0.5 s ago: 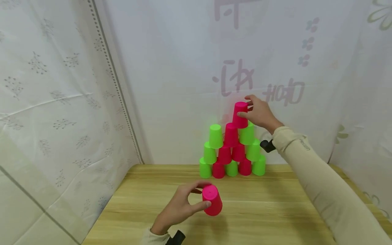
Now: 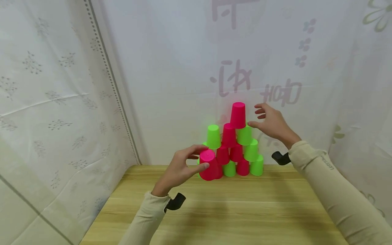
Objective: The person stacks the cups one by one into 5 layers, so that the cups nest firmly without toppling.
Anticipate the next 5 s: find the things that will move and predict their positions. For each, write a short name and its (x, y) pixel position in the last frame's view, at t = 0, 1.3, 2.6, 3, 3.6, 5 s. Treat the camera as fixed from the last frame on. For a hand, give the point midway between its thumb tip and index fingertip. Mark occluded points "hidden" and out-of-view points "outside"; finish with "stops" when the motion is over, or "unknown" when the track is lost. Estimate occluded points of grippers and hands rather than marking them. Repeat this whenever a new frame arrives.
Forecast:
pink plastic cup: (209, 165) (215, 121) (220, 117) stops
green plastic cup: hidden hidden hidden hidden (239, 229) (233, 128)
left hand: (205, 159) (211, 112) (214, 109) (205, 116) (203, 149) (216, 213)
right hand: (247, 115) outside outside unknown

